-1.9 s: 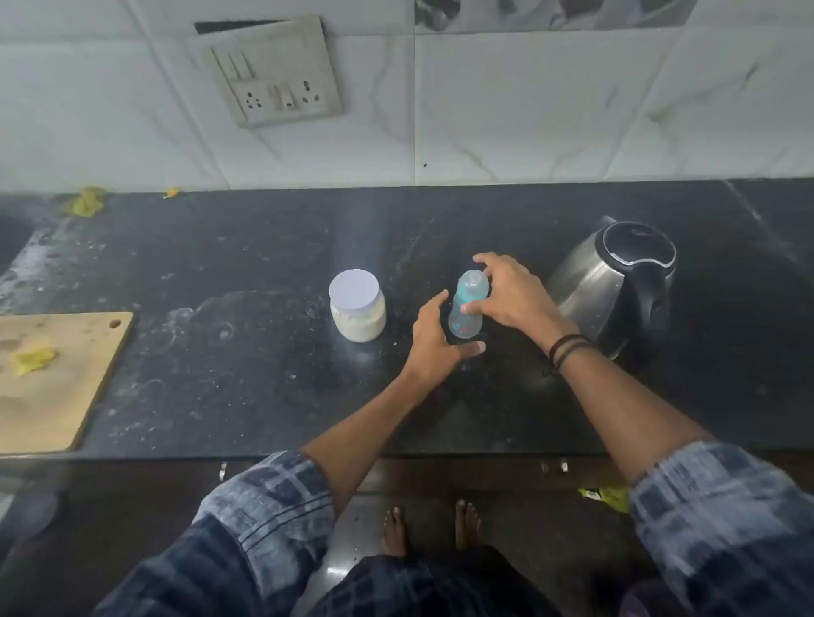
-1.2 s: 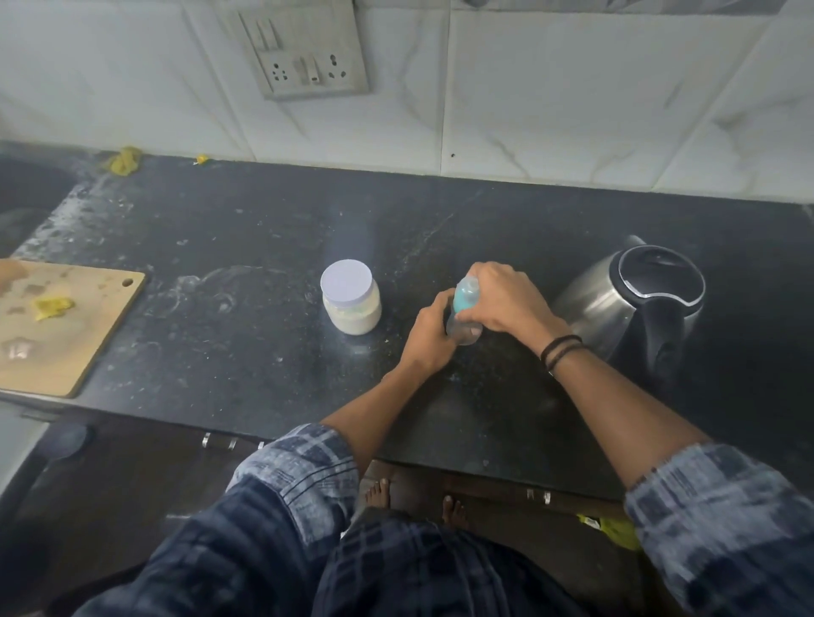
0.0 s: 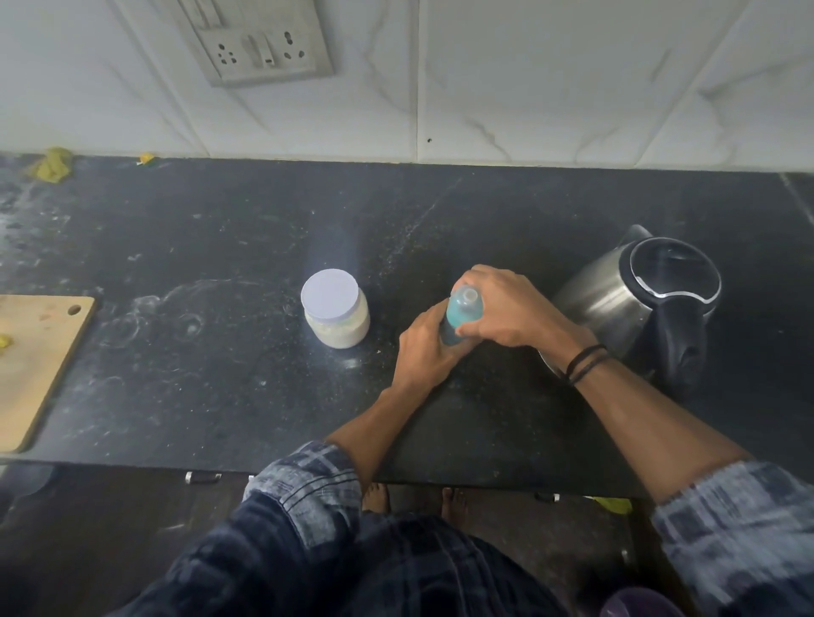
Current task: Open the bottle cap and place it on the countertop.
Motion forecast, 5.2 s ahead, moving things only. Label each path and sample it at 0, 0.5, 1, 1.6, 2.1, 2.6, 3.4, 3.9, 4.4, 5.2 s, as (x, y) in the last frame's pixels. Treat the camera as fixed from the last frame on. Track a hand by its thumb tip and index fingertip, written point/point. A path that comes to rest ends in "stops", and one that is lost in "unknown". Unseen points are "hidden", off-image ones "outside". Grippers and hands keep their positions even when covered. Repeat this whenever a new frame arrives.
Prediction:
right hand: (459, 332)/(459, 301) (461, 345)/(443, 296) (457, 335)/(452, 297) (450, 320)/(458, 286) (457, 329)/(449, 286) (448, 321)/(453, 286) (452, 321)/(449, 285) (448, 322)/(447, 279) (442, 321)/(447, 280) (436, 315)/(452, 272)

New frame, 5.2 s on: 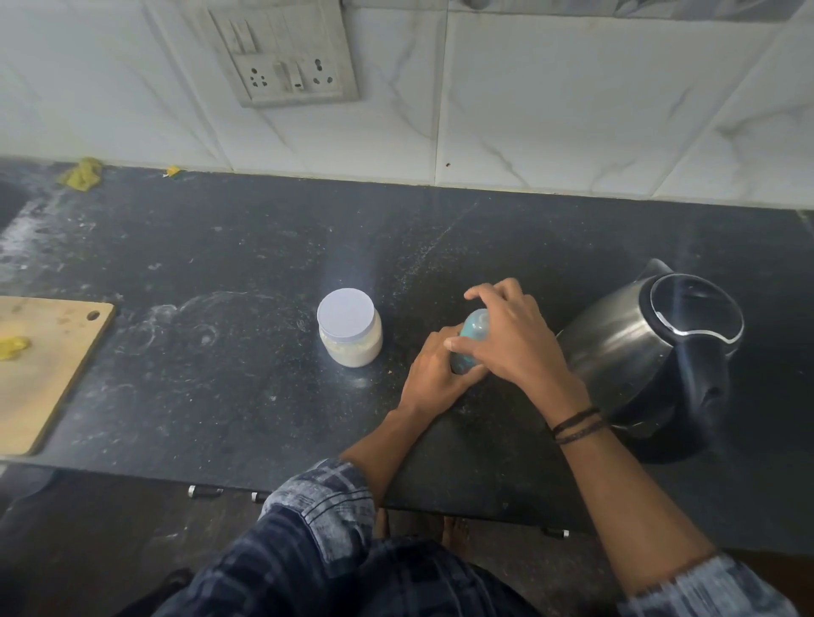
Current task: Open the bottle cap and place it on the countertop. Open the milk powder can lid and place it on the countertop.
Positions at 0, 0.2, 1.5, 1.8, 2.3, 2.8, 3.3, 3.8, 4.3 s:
teal baby bottle cap: (477, 327) (475, 330) (473, 332) (474, 331) (479, 328) (520, 273) (493, 302) (492, 312) hidden
left hand: (488, 363)/(472, 332) (486, 363)/(473, 335) (485, 366)/(471, 333) (487, 365)/(471, 331) (487, 365)/(472, 333) (493, 370)/(461, 313) (448, 367)/(433, 333) (365, 373)/(350, 352) (373, 358)/(312, 315)
right hand: (451, 339)/(468, 297) (465, 349)/(465, 308) (467, 353)/(455, 315) (478, 353)/(456, 320) (474, 349)/(462, 314) (498, 288)/(514, 257) (488, 321)/(486, 302) (488, 332)/(482, 313) (404, 289)/(405, 266)

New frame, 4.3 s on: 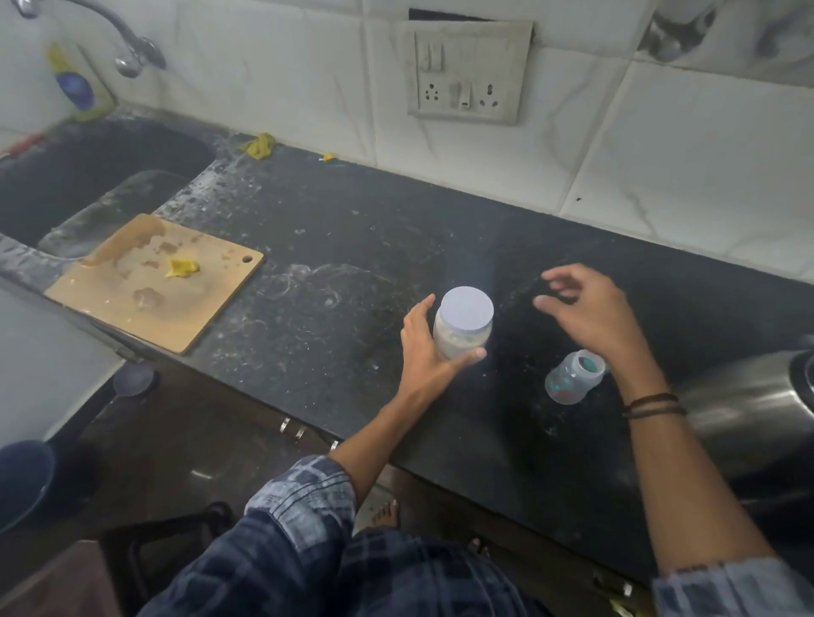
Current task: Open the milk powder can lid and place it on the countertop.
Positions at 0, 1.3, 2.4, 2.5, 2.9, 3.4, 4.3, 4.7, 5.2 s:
left hand: (485, 354)/(433, 303) (489, 349)/(461, 295) stops
right hand: (533, 299)/(538, 279) (446, 328)/(478, 293) (442, 323)/(473, 292) (442, 324)/(473, 289) (442, 326)/(472, 293) (443, 326)/(472, 293) (447, 333)/(465, 296) (437, 329)/(468, 283) (443, 327)/(463, 280)

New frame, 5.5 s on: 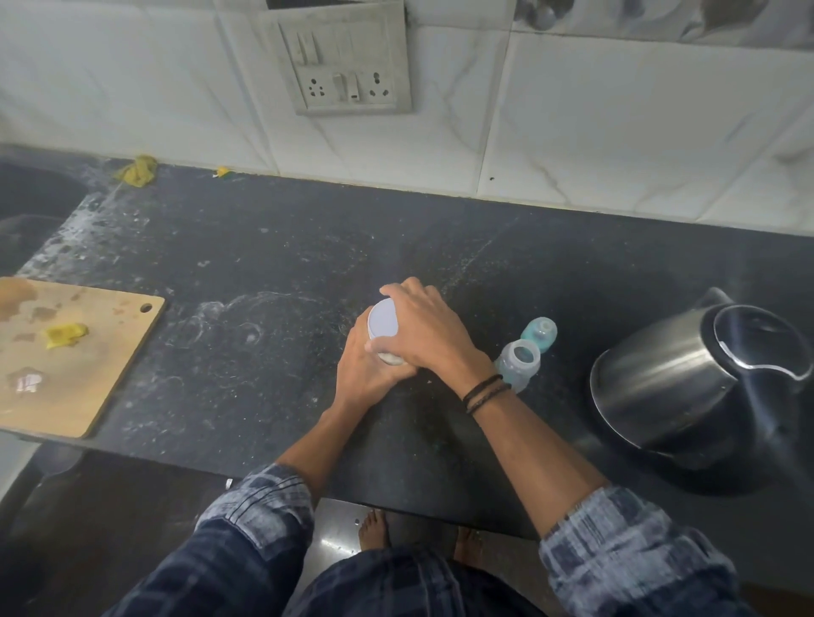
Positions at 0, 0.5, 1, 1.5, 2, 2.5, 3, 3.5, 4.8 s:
round pale lavender jar lid: (387, 321) (387, 321) (386, 322) (386, 324) (386, 323) (386, 326) (386, 328) (385, 325) (448, 353)
right hand: (371, 342)/(383, 283) (378, 346)/(377, 282) (378, 341)/(377, 283) (385, 344)/(376, 289) (384, 343)/(375, 290) (389, 351)/(362, 295) (390, 349)/(362, 303) (384, 347)/(365, 300) (423, 365)/(450, 325)

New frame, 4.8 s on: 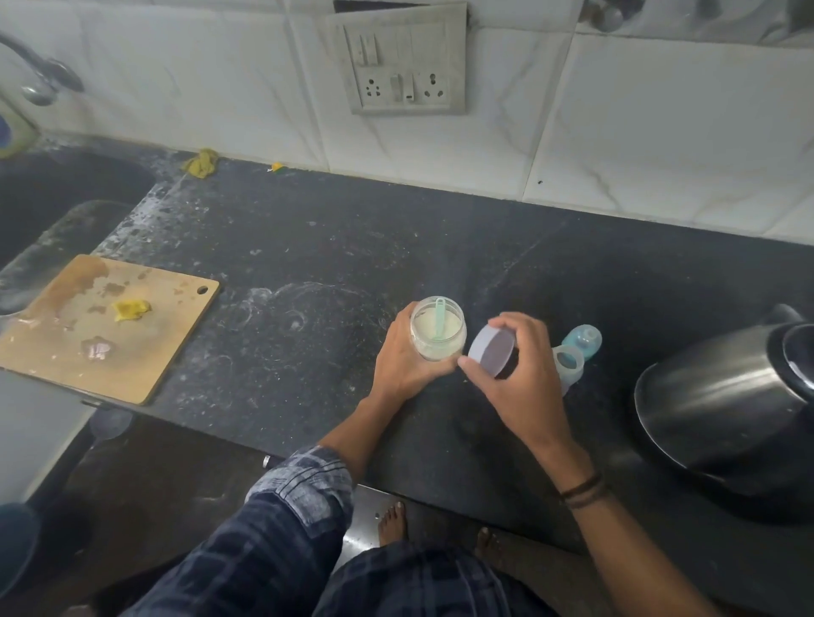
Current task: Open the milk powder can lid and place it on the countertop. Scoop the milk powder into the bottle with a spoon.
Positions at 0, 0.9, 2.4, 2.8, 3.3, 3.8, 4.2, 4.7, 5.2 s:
round pale lavender jar lid: (491, 351) (484, 408) stops
small mint-green measuring scoop: (440, 318) (439, 316) (443, 319) (445, 338) (451, 339) (454, 343) (456, 336) (450, 341) (450, 333)
right hand: (464, 362)/(494, 324) (463, 429)/(489, 399) (459, 305)/(447, 307) (461, 323)/(451, 323) (454, 339)/(444, 341) (464, 335)/(461, 331) (472, 325)/(471, 322) (448, 336)/(445, 333) (463, 324)/(465, 319)

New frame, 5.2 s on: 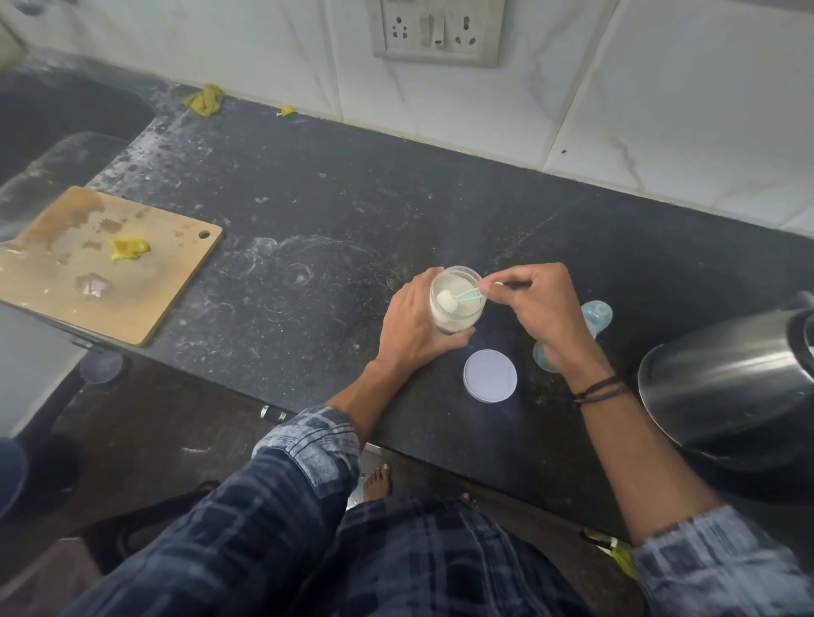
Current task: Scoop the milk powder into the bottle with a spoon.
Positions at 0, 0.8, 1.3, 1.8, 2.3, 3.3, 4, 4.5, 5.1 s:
clear baby bottle: (547, 356) (547, 356) (547, 356) (547, 356) (643, 364) (644, 359) (647, 361) stops
small mint-green measuring scoop: (464, 296) (475, 298) (520, 276) (611, 295) (625, 330) (603, 341) (595, 340) stops
left hand: (471, 330)/(444, 277) (470, 324)/(441, 273) (474, 334)/(413, 254) (548, 339)/(541, 267) (581, 357)/(558, 303) (581, 355)/(570, 320) stops
right hand: (479, 288)/(481, 283) (499, 302)/(497, 302) (542, 292)/(541, 293) (635, 316)/(632, 314) (647, 347)/(650, 344) (619, 348)/(621, 341) (606, 361)/(607, 353) stops

